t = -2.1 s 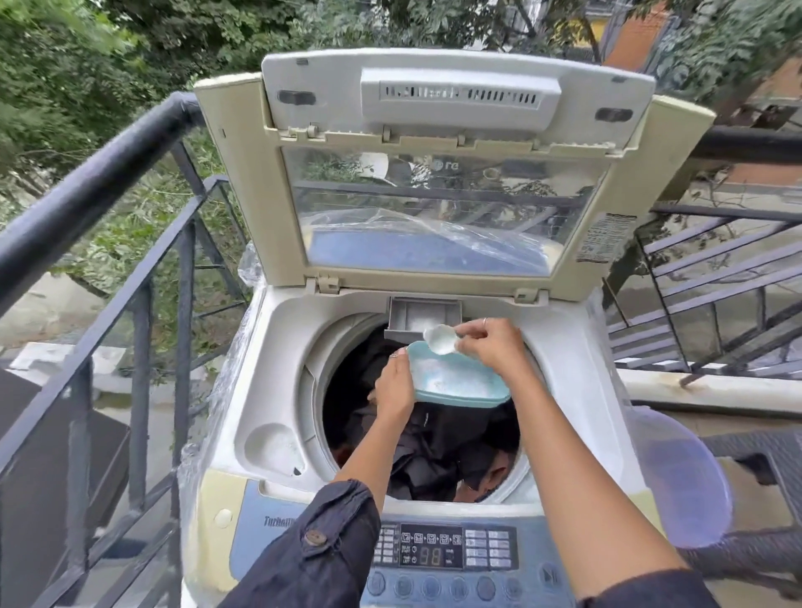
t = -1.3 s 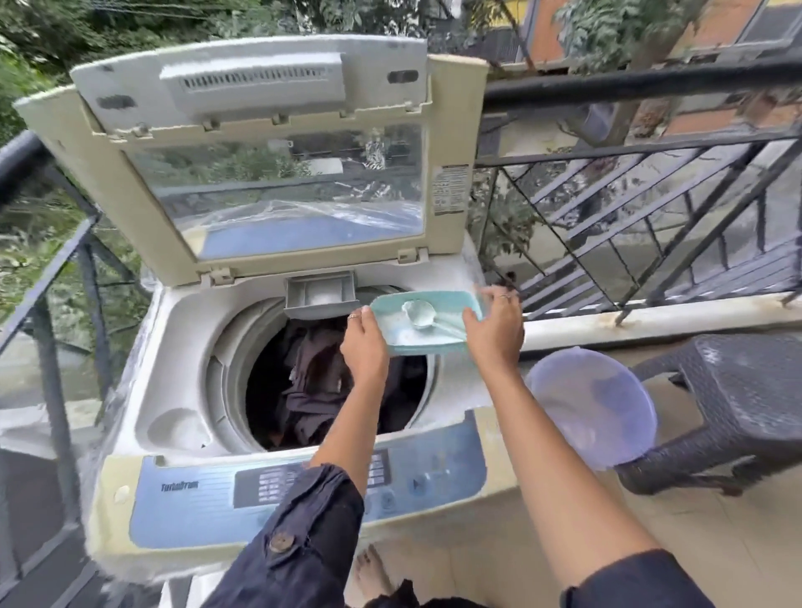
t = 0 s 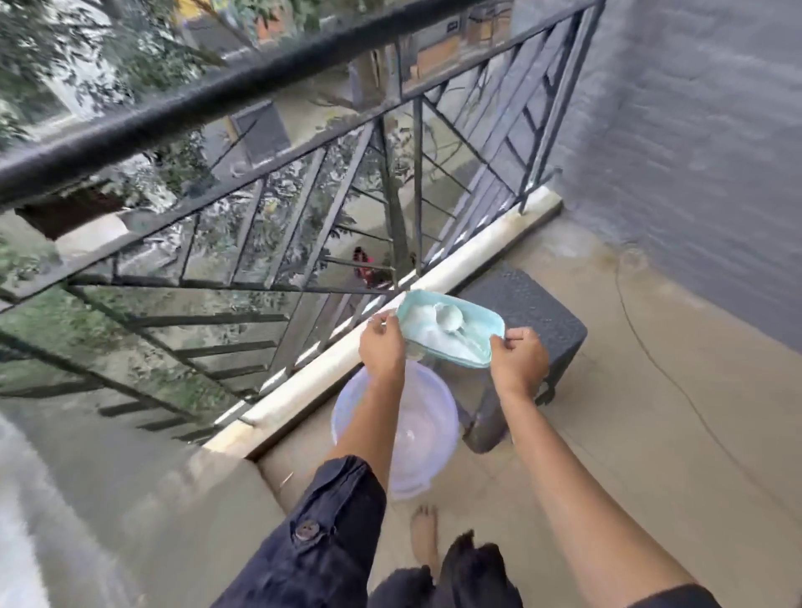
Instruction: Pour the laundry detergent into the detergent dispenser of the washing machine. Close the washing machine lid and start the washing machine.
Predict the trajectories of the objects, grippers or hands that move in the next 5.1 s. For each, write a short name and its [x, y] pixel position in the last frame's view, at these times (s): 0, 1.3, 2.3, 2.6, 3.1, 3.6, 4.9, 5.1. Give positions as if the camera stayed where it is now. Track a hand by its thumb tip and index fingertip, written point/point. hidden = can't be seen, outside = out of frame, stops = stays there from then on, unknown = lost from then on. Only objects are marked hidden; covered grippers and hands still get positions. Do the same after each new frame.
light teal detergent tub: [449, 328] [489, 334] [492, 335] [492, 335] [492, 335] hidden hidden hidden
small teal plastic scoop: [450, 321] [492, 333] [494, 334] [494, 334] [494, 334] hidden hidden hidden
left hand: [389, 316]/[393, 315] [463, 328]/[461, 332] [383, 316]/[393, 308] [274, 381]/[286, 368] outside outside outside outside
right hand: [500, 335]/[504, 337] [513, 356]/[515, 355] [435, 297]/[428, 298] [344, 347]/[344, 333] outside outside outside outside

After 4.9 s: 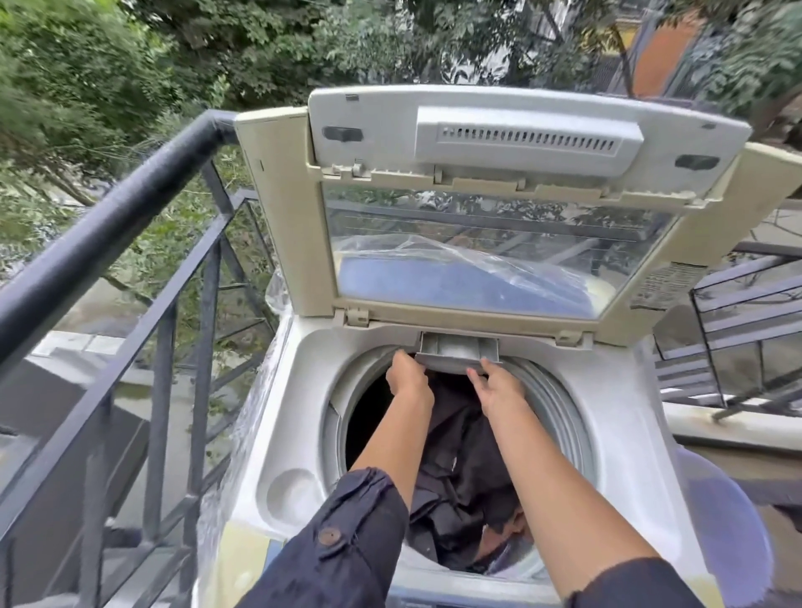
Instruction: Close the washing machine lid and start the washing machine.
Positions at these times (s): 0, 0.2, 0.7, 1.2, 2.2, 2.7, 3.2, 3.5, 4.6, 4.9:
folding washing machine lid with window: [489, 226] [489, 226] [489, 226] [489, 226] [494, 237] [496, 238] [506, 251] [511, 276] [474, 425] [469, 432]
left hand: [405, 354]/[417, 357] [405, 348]/[412, 348] [413, 345]/[408, 349] [415, 323]/[405, 329] [495, 70]/[463, 164] [494, 103]/[455, 176] [487, 136]/[440, 199] [475, 211]/[429, 242] [378, 564]/[308, 567] [379, 579]/[322, 551]
right hand: [474, 361]/[481, 364] [474, 352]/[480, 356] [480, 332]/[487, 342] [496, 315]/[495, 330] [647, 79]/[582, 155] [589, 106]/[570, 170] [607, 146]/[593, 197] [617, 234]/[602, 259] [570, 547]/[563, 581] [609, 541]/[584, 538]

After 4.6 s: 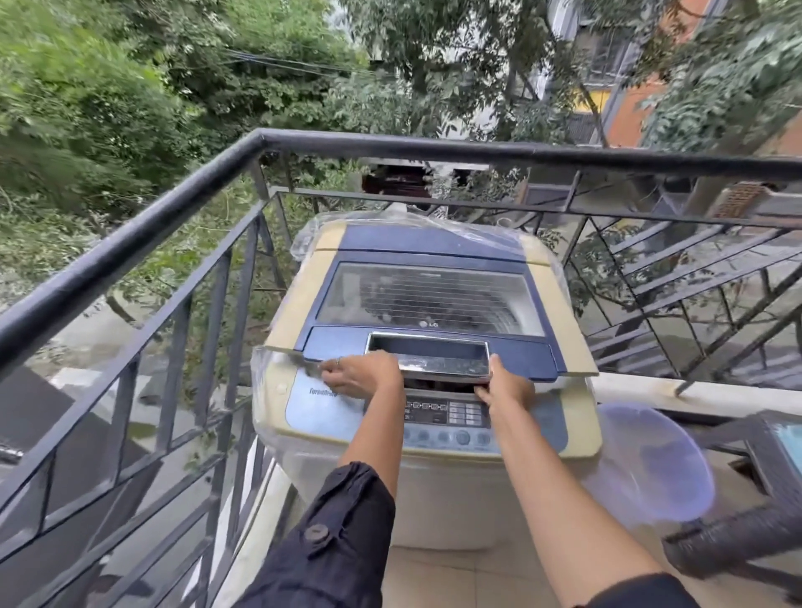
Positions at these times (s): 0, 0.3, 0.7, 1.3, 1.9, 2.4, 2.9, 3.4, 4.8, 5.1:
left hand: [365, 363]/[321, 371] [366, 378]/[330, 367] [366, 378]/[331, 359] [377, 375]/[379, 358] [372, 372]/[374, 357] [369, 375]/[374, 361] [365, 383]/[373, 361] [364, 392]/[375, 364] stops
right hand: [487, 359]/[484, 384] [507, 346]/[497, 356] [496, 377]/[497, 387] [521, 411]/[511, 390] [526, 440]/[531, 402] [528, 449]/[529, 418] [529, 444]/[527, 414] [524, 449]/[524, 415] [518, 437]/[517, 411] [518, 437]/[519, 413]

